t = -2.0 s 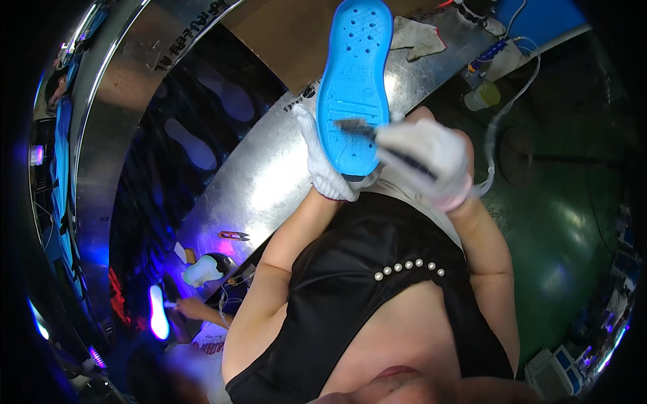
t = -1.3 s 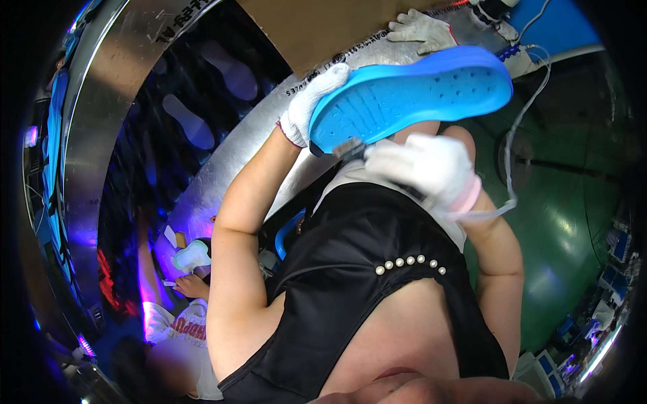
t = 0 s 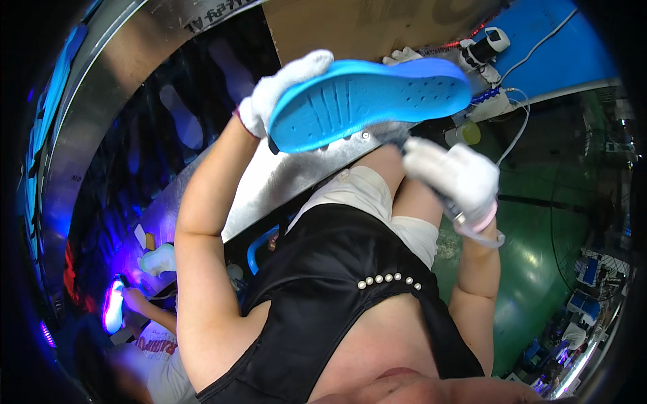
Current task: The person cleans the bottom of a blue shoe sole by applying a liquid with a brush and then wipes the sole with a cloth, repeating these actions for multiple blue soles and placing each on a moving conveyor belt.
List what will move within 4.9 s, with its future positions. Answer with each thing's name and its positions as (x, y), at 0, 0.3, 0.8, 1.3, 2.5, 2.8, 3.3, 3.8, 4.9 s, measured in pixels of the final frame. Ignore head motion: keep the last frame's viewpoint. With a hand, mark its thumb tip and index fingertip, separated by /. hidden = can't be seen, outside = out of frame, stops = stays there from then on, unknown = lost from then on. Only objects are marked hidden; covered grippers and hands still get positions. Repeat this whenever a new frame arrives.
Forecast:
black brush with feed tube: (420, 170) (399, 137) (410, 162) (401, 143) (384, 158) (363, 168) (382, 162) (382, 178) (367, 188)
blue shoe sole: (369, 103) (377, 88) hidden hidden hidden hidden hidden hidden hidden
blue shoe sole: hidden hidden hidden hidden (355, 122) (371, 111) (359, 104) (389, 127) (377, 131)
left hand: (320, 48)/(360, 80) (306, 81)/(377, 88) unknown
right hand: (428, 177)/(416, 158) (389, 138)/(392, 127) (397, 173)/(415, 160) (398, 146)/(398, 134) (364, 159)/(370, 155) (351, 168)/(356, 156) (367, 168)/(375, 155) (373, 188)/(366, 177) (374, 193)/(363, 181)

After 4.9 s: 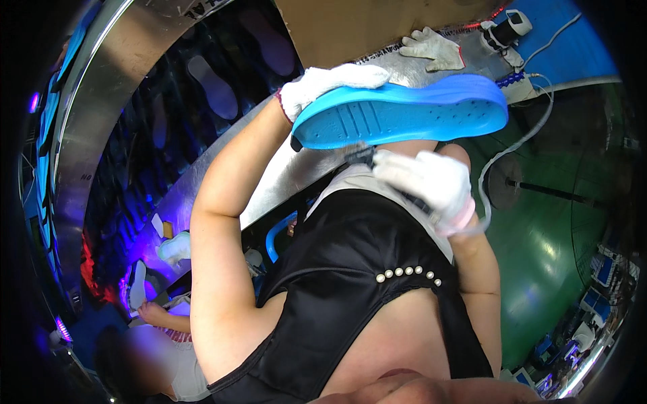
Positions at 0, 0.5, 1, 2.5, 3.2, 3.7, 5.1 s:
black brush with feed tube: (389, 176) (414, 169) (452, 164) (426, 130) (427, 110) (404, 152) (372, 166)
blue shoe sole: (399, 113) (386, 101) (371, 86) hidden hidden hidden hidden
blue shoe sole: hidden hidden hidden hidden (370, 120) (368, 104) (379, 74)
left hand: (358, 96)/(382, 79) (342, 95)/(369, 64) (327, 34)/(378, 73) unknown
right hand: (396, 181)/(385, 168) (425, 177)/(415, 163) (440, 165)/(445, 144) (423, 136)/(428, 121) (424, 106)/(420, 109) (386, 156)/(391, 148) (364, 167)/(370, 149)

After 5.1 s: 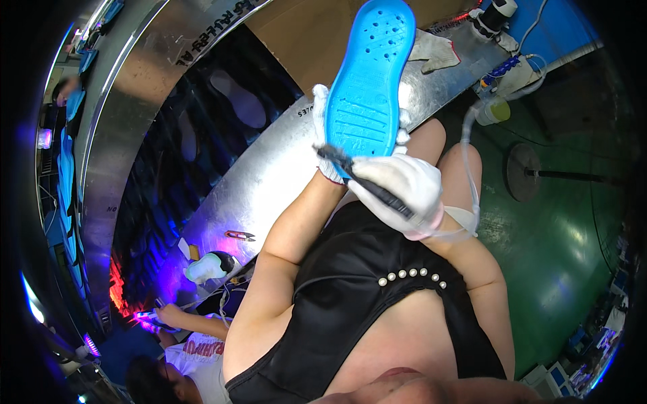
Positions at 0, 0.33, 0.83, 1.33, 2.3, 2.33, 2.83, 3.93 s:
black brush with feed tube: (366, 183) (389, 180) (361, 196) (381, 194) (460, 162) (440, 171) (419, 152) (379, 105)
blue shoe sole: (368, 89) (369, 92) (401, 134) (388, 125) (346, 97) (341, 96) outside outside
blue shoe sole: hidden hidden hidden hidden hidden hidden (46, 121) (92, 76)
left hand: (316, 86)/(396, 87) (312, 78)/(394, 88) (370, 84)/(396, 101) (345, 111)/(370, 84) (279, 61)/(338, 78) (267, 63)/(334, 78) (73, 77)/(101, 38) (102, 47)/(90, 59)
right hand: (360, 183)/(361, 167) (375, 182)/(380, 167) (382, 209)/(371, 201) (401, 201)/(385, 191) (445, 162)/(441, 150) (441, 178)/(439, 162) (408, 167)/(414, 143) (373, 116)/(374, 103)

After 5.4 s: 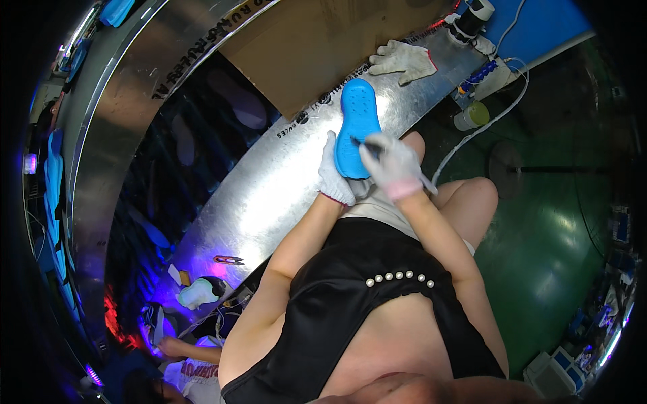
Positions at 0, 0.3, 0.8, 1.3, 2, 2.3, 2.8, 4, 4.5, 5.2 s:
black brush with feed tube: (376, 154) (379, 167) (405, 151) (377, 210) (350, 206) (353, 215) (372, 212) (415, 185) (386, 195) (384, 92)
blue shoe sole: (357, 128) (371, 121) (352, 111) (379, 121) (390, 120) (390, 126) (379, 134) (360, 116) (364, 105) (351, 110)
left hand: (323, 135)/(369, 131) (342, 134)/(375, 123) (310, 125)/(370, 114) (312, 100)/(371, 109) (330, 89)/(369, 106) (332, 92)/(367, 110) (338, 99)/(352, 112) (315, 88)/(331, 97) (302, 74)/(340, 97) (296, 120)/(369, 113)
right hand: (364, 147)/(370, 141) (376, 162)/(379, 150) (373, 185)/(376, 170) (381, 216)/(370, 211) (361, 220)/(352, 214) (370, 225)/(357, 217) (370, 213)/(365, 200) (412, 198)/(399, 188) (390, 205)/(373, 196) (383, 124)/(378, 101)

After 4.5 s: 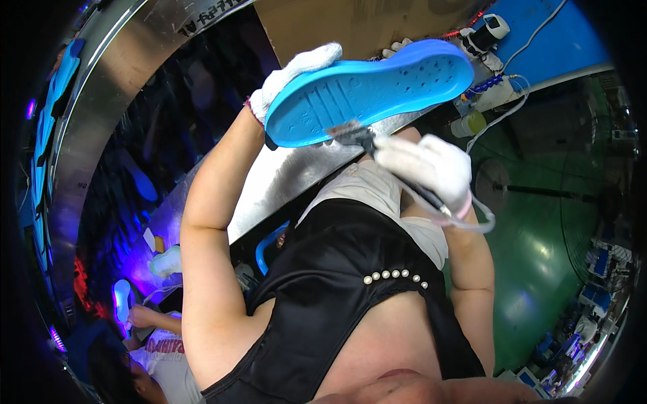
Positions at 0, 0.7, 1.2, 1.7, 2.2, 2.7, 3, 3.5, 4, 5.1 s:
black brush with feed tube: (389, 164) (398, 72) (423, 141) (433, 130) (438, 127) (444, 131) (416, 136) (425, 134) (365, 187) (380, 184)
blue shoe sole: (369, 94) (356, 96) hidden hidden hidden hidden hidden hidden hidden hidden
blue shoe sole: hidden hidden hidden hidden (98, 58) (353, 132) (361, 115) (373, 107) (373, 97) (397, 129)
left hand: (325, 44)/(352, 76) (309, 87)/(379, 92) unknown
right hand: (391, 175)/(377, 162) (393, 102)/(393, 78) (417, 150)/(426, 132) (434, 130)/(434, 119) (446, 128)/(449, 121) (455, 130)/(451, 127) (429, 131)/(425, 129) (387, 137)/(393, 128) (376, 172)/(369, 158) (390, 192)/(380, 176)

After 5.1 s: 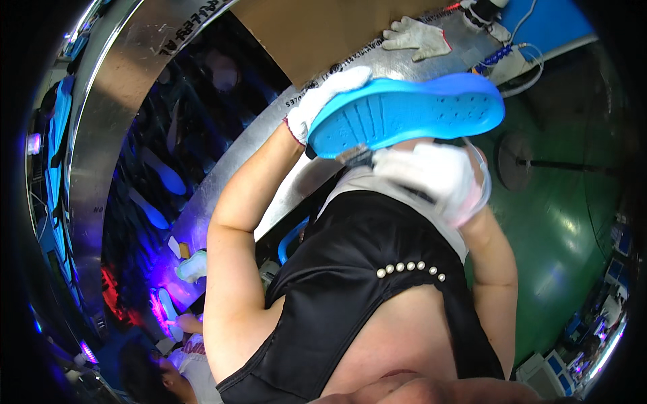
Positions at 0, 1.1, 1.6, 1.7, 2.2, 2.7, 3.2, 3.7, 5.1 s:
black brush with feed tube: (389, 177) (428, 180) (459, 175) (460, 144) (452, 106) (466, 109) (401, 83) (410, 106) (377, 183)
blue shoe sole: (404, 114) (369, 99) (301, 39) outside hidden hidden hidden hidden hidden
blue shoe sole: hidden hidden (42, 122) (42, 122) (59, 110) (174, 80) (363, 104) (376, 99) (392, 119)
left hand: (366, 66)/(403, 88) (315, 58)/(339, 63) (192, 34)/(301, 16) (116, 34)/outside (62, 137)/(56, 124) (288, 148)/(274, 141) (322, 111)/(357, 113) (338, 113)/(383, 106) (352, 79)/(384, 98)
right hand: (401, 184)/(387, 169) (436, 175)/(426, 163) (441, 177)/(447, 160) (438, 158)/(450, 137) (455, 108)/(452, 97) (466, 109)/(468, 101) (390, 84)/(396, 93) (388, 110)/(393, 96) (391, 189)/(373, 174)

